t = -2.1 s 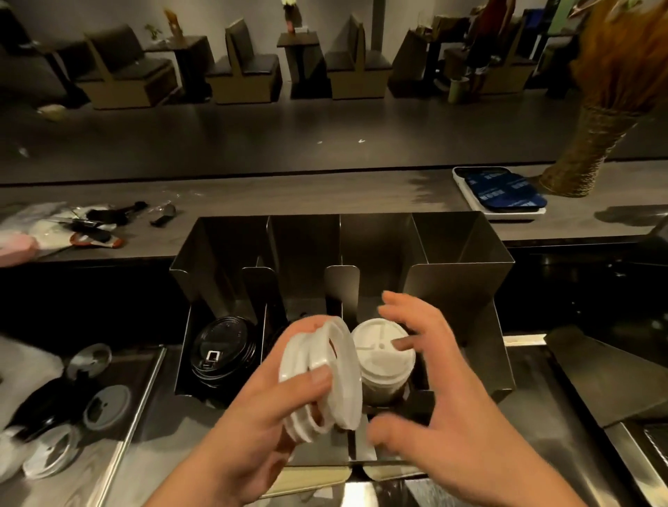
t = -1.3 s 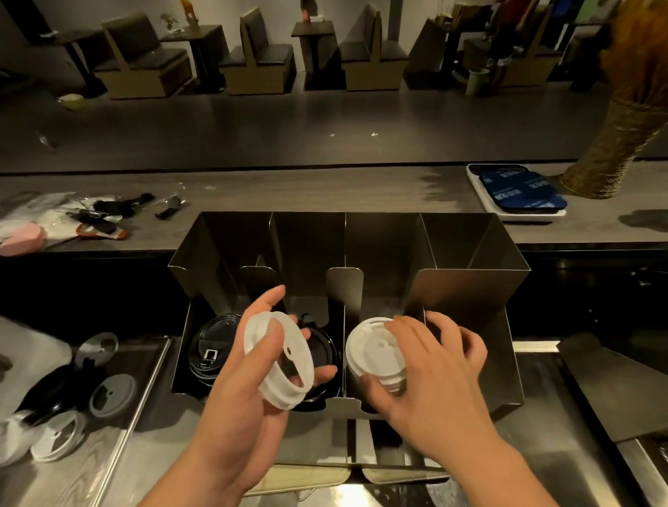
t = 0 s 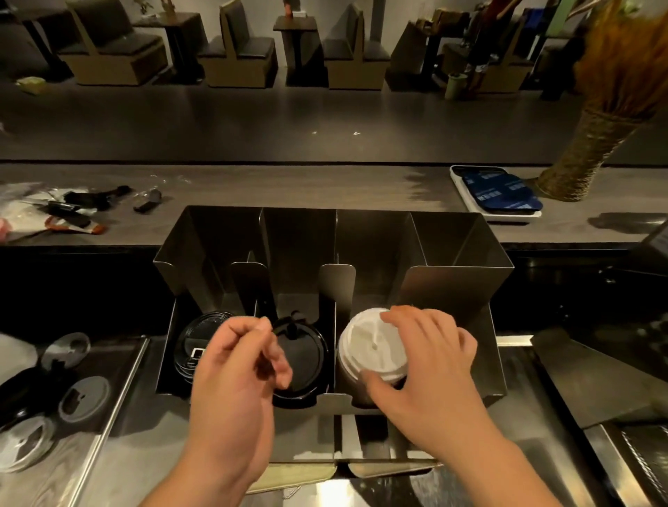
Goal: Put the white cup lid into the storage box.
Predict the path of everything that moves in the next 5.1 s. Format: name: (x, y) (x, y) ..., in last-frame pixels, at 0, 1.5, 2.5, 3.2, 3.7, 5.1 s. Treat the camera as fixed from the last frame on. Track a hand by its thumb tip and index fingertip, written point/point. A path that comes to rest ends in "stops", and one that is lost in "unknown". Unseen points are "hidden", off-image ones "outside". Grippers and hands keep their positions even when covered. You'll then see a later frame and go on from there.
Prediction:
white cup lid: (23, 443) outside outside (375, 345) (366, 346) hidden
white cup lid: hidden outside outside (250, 360) (269, 374) (370, 333)
black cup lid: hidden outside outside (227, 422) (255, 442) (268, 345)
left hand: (266, 326)/(275, 341) outside outside (214, 333)/(281, 344) (210, 357)/(308, 350) (199, 332)/(314, 344)
right hand: (362, 375)/(373, 321) outside outside (349, 368)/(381, 313) (348, 362)/(371, 301) (267, 428)/(292, 337)

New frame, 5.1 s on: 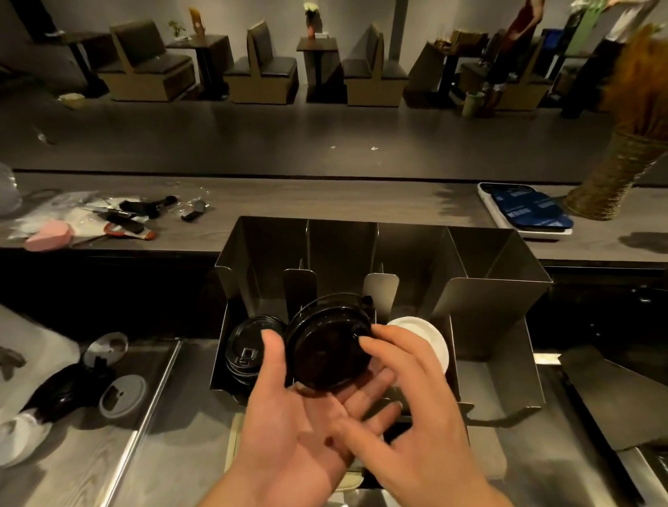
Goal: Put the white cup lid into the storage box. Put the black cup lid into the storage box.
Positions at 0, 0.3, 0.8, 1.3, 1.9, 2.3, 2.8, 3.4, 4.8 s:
black cup lid: (329, 345) (359, 356) (332, 354) (323, 356) hidden hidden hidden hidden hidden
black cup lid: hidden hidden hidden hidden (29, 374) (56, 375) (68, 385) (78, 385) (316, 356)
black cup lid: hidden hidden hidden hidden outside (39, 383) (52, 390) (63, 406) (170, 265)
black cup lid: hidden hidden hidden hidden outside (25, 401) (45, 411) (59, 432) (160, 316)
white cup lid: (19, 439) (19, 439) (19, 439) (19, 439) (19, 439) (7, 451) outside outside hidden
left hand: (266, 330)/(367, 347) (325, 356)/(385, 368) (305, 391)/(299, 373) (318, 404)/(313, 351) (59, 429)/(56, 417) (42, 424)/(47, 390) (54, 435)/(61, 410) (46, 477)/(54, 441) (197, 320)/(188, 312)
right hand: (331, 420)/(354, 338) (333, 418)/(372, 330) (319, 391)/(338, 324) (312, 382)/(322, 327) (66, 419)/(75, 415) (64, 397)/(76, 372) (85, 406)/(88, 396) (107, 418)/(100, 398) (356, 350)/(352, 398)

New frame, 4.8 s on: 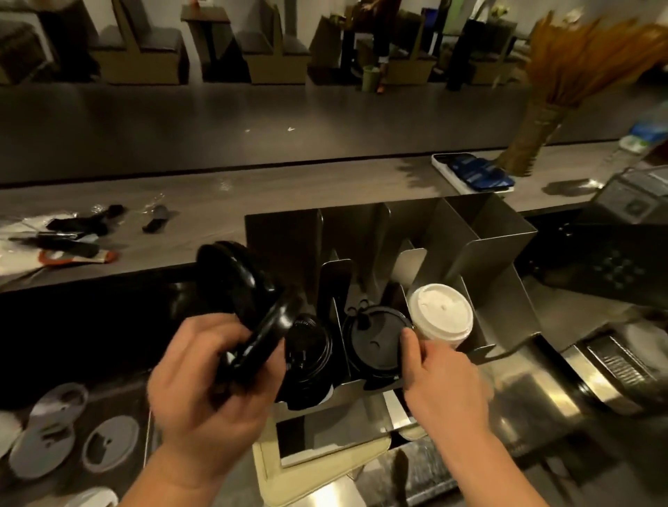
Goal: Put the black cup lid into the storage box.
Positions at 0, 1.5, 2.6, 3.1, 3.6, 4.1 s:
black cup lid: (232, 280) (326, 316) (385, 328) (458, 315) (400, 342) (385, 344)
black cup lid: (265, 337) (270, 302) (306, 330) (322, 360) (307, 348) (276, 339)
white cup lid: hidden (268, 446) (300, 454) (303, 477) (305, 476) (257, 486)
left hand: (274, 334)/(253, 329) (281, 310)/(333, 316) (308, 337)/(321, 336) (326, 366)/(332, 369) (309, 352)/(320, 355) (267, 356)/(256, 337)
right hand: (409, 324)/(409, 369) (303, 393)/(318, 255) (362, 363)/(392, 292) (419, 348)/(471, 290) (380, 381)/(398, 305) (362, 378)/(386, 307)

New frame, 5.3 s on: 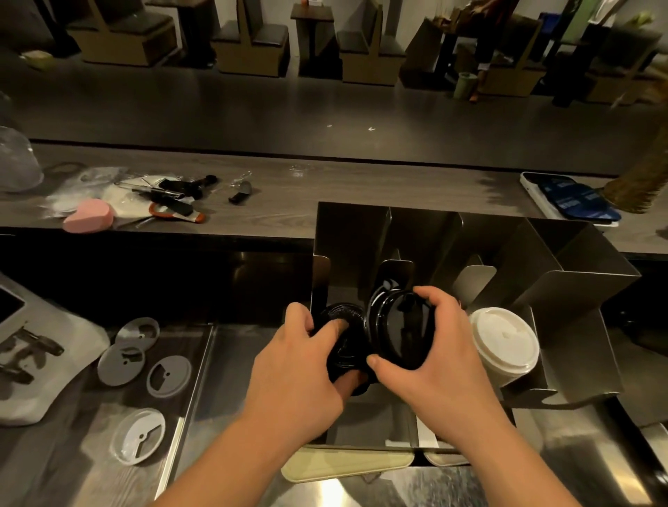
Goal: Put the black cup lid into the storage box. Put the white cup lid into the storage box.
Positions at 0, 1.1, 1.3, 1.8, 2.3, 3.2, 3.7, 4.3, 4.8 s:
black cup lid: (402, 328) (492, 300) (441, 334) (417, 345) (429, 343) stops
white cup lid: hidden (286, 359) (302, 334) (330, 322) (394, 317) (508, 338) (504, 337) hidden hidden
left hand: (370, 373)/(349, 316) (270, 348)/(286, 337) (282, 335)/(294, 321) (314, 323)/(318, 315) (379, 333)/(381, 338) (435, 406)/(439, 359) (448, 392)/(444, 364) (149, 454)/(139, 435) (144, 439)/(130, 395)
right hand: (367, 367)/(410, 292) (446, 324)/(503, 269) (403, 353)/(453, 303) (389, 363)/(434, 325) (433, 372)/(461, 324) (502, 351)/(516, 296) (489, 354)/(505, 287) (167, 423)/(173, 418) (143, 401)/(158, 362)

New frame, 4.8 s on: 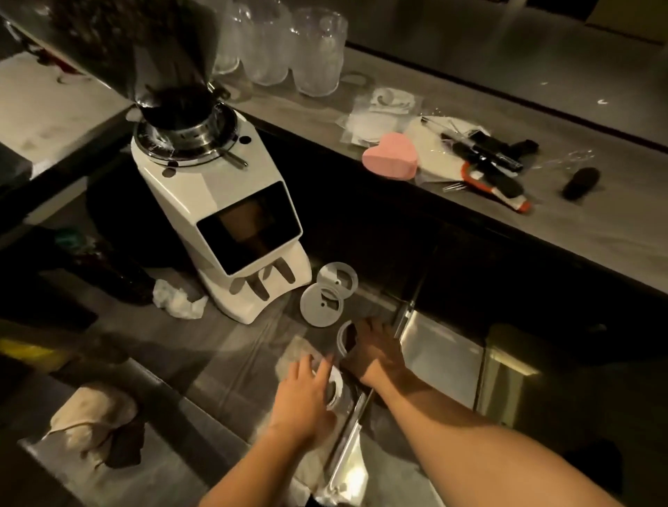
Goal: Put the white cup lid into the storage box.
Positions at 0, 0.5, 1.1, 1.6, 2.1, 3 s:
white cup lid: (330, 387) hidden hidden (501, 413) hidden outside
white cup lid: (351, 339) (386, 341) (433, 360) (534, 407) hidden outside
white cup lid: (322, 304) (329, 295) (375, 330) (488, 414) hidden outside
white cup lid: (337, 279) (337, 279) (343, 311) (467, 411) hidden outside
left hand: (336, 401)/(332, 349) (329, 322)/(334, 275) (343, 328)/(344, 292) (536, 418)/(516, 345) unknown
right hand: (339, 359)/(354, 322) (373, 359)/(396, 322) (417, 372)/(446, 335) (509, 454)/(564, 369) unknown

